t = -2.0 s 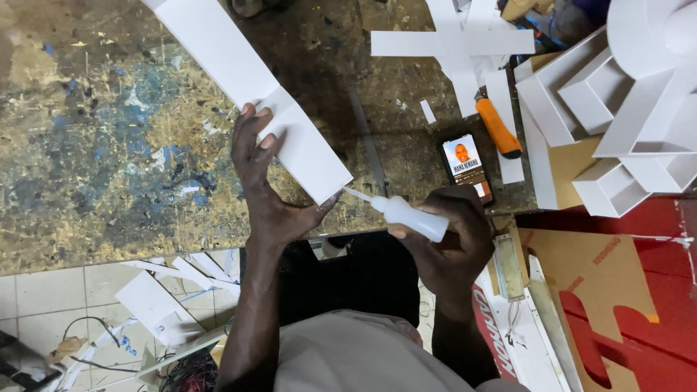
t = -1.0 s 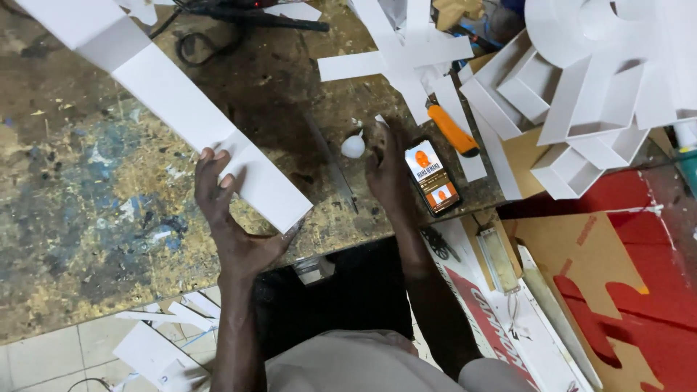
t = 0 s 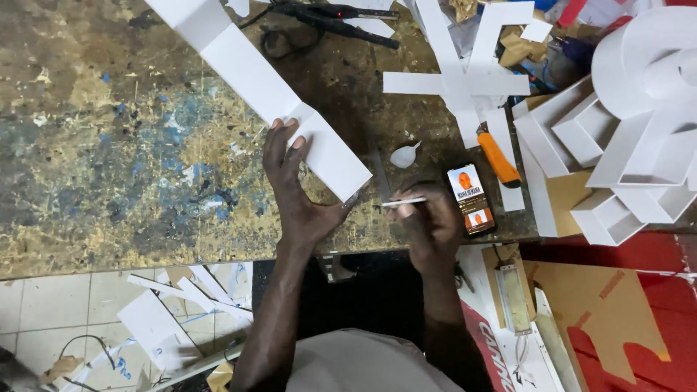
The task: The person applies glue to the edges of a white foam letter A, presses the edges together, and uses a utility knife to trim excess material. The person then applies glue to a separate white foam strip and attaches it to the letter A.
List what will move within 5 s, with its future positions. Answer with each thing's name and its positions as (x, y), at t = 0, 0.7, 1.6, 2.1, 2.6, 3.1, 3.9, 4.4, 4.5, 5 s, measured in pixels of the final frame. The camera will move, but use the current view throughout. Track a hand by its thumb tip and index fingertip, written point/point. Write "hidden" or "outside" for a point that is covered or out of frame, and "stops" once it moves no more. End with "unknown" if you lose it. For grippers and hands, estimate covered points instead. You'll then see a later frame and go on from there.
white hollow letter A: (261, 85) (276, 91) (288, 96) (286, 98) (289, 103) (243, 108) (216, 124) (220, 121) (222, 122) (229, 122)
small white foam scrap: (403, 201) (394, 183) (408, 182) (402, 182) (408, 182) (386, 213) (330, 205) (318, 218) (336, 202) (364, 172)
left hand: (360, 179)/(303, 139) (371, 182)/(327, 141) (372, 188)/(329, 149) (369, 191)/(327, 153) (372, 189)/(334, 153) (338, 198)/(280, 161) (319, 198)/(239, 178) (325, 195)/(246, 177) (326, 201)/(250, 181) (332, 201)/(260, 178)
right hand: (402, 210)/(406, 201) (387, 192)/(396, 191) (407, 188)/(411, 185) (398, 191)/(407, 185) (404, 187)/(412, 190) (385, 223)/(396, 217) (338, 215)/(349, 213) (326, 230)/(336, 228) (345, 213)/(353, 212) (364, 187)/(374, 186)

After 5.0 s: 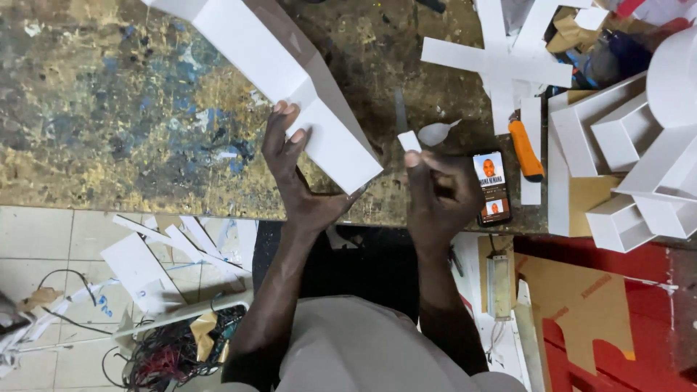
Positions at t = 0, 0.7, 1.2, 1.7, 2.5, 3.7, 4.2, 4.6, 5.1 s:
white hollow letter A: (274, 63) (271, 47) (261, 52) (202, 44) (173, 38) (282, 10) (310, 37) (334, 56) (332, 52)
small white foam scrap: (409, 143) (373, 179) (388, 172) (355, 125) stops
flat metal file: (400, 114) (400, 114) (400, 114) (400, 114) (374, 155) (361, 135) (389, 164) (436, 129) (445, 119)
left hand: (369, 169)/(304, 133) (376, 170)/(307, 128) (382, 165)/(317, 137) (328, 148)/(255, 112) (287, 158)/(192, 99) (362, 156)/(316, 63) (374, 165)/(323, 84) (403, 180)/(358, 105) (402, 183)/(366, 114)
right hand: (407, 159)/(417, 160) (376, 192)/(384, 192) (391, 190)/(402, 191) (373, 150)/(380, 118) (365, 213)/(381, 175) (383, 213)/(381, 168) (416, 241)/(414, 193) (450, 216)/(456, 167) (450, 208)/(458, 156)

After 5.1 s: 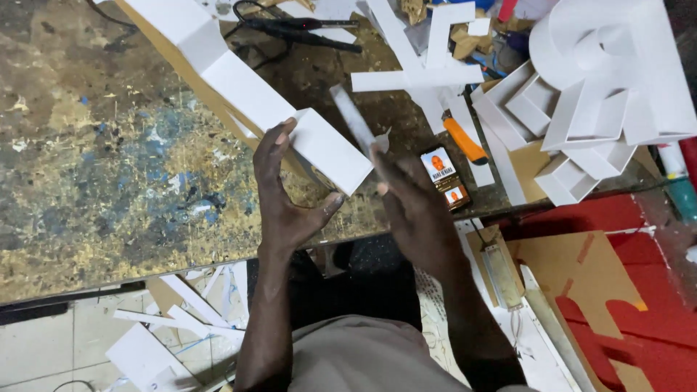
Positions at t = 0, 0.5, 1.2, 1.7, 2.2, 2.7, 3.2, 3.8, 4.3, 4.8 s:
white hollow letter A: (248, 96) (249, 98) (150, 110) (155, 111) (215, 150) (239, 149) (258, 136) (277, 143) (291, 96) (269, 102)
left hand: (342, 184)/(285, 133) (345, 178)/(288, 134) (284, 189)/(231, 177) (293, 189)/(235, 177) (329, 230)/(306, 208) (88, 241)/(95, 206) (132, 213)/(158, 204) (174, 209)/(164, 198) (304, 175)/(274, 150) (231, 176)/(219, 160)
right hand: (387, 193)/(375, 148) (387, 193)/(369, 158) (310, 209)/(284, 203) (315, 193)/(296, 190) (317, 175)/(304, 183) (324, 193)/(322, 147) (343, 193)/(346, 146) (349, 216)/(350, 156) (331, 195)/(357, 154) (330, 219)/(353, 173)

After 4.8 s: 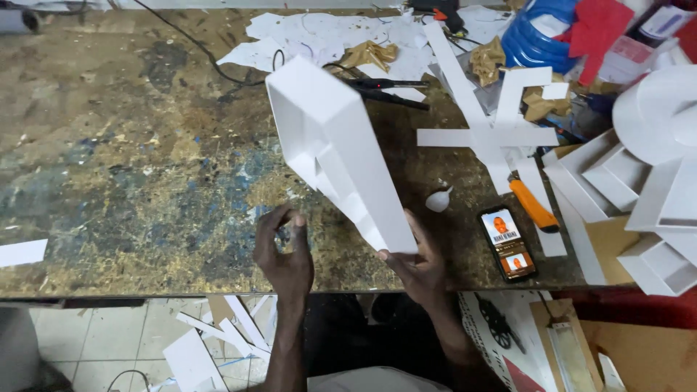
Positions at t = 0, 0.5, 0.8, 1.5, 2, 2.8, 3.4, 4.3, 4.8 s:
white hollow letter A: (338, 152) (243, 216) (224, 227) (309, 208) (317, 186) (551, 165) outside outside outside
left hand: (297, 216)/(290, 202) (202, 222)/(187, 211) (197, 222)/(168, 220) (228, 243)/(215, 214) (235, 260)/(204, 207) (408, 211)/(401, 176) (493, 250)/(496, 229) (406, 324)/(392, 250) (318, 241)/(342, 195)
right hand: (378, 264)/(406, 222) (343, 270)/(353, 232) (336, 266)/(334, 238) (372, 254)/(357, 243) (399, 251)/(417, 216) (559, 293)/(546, 258) (644, 247)/(671, 235) (443, 226)/(408, 198) (373, 260)/(368, 230)

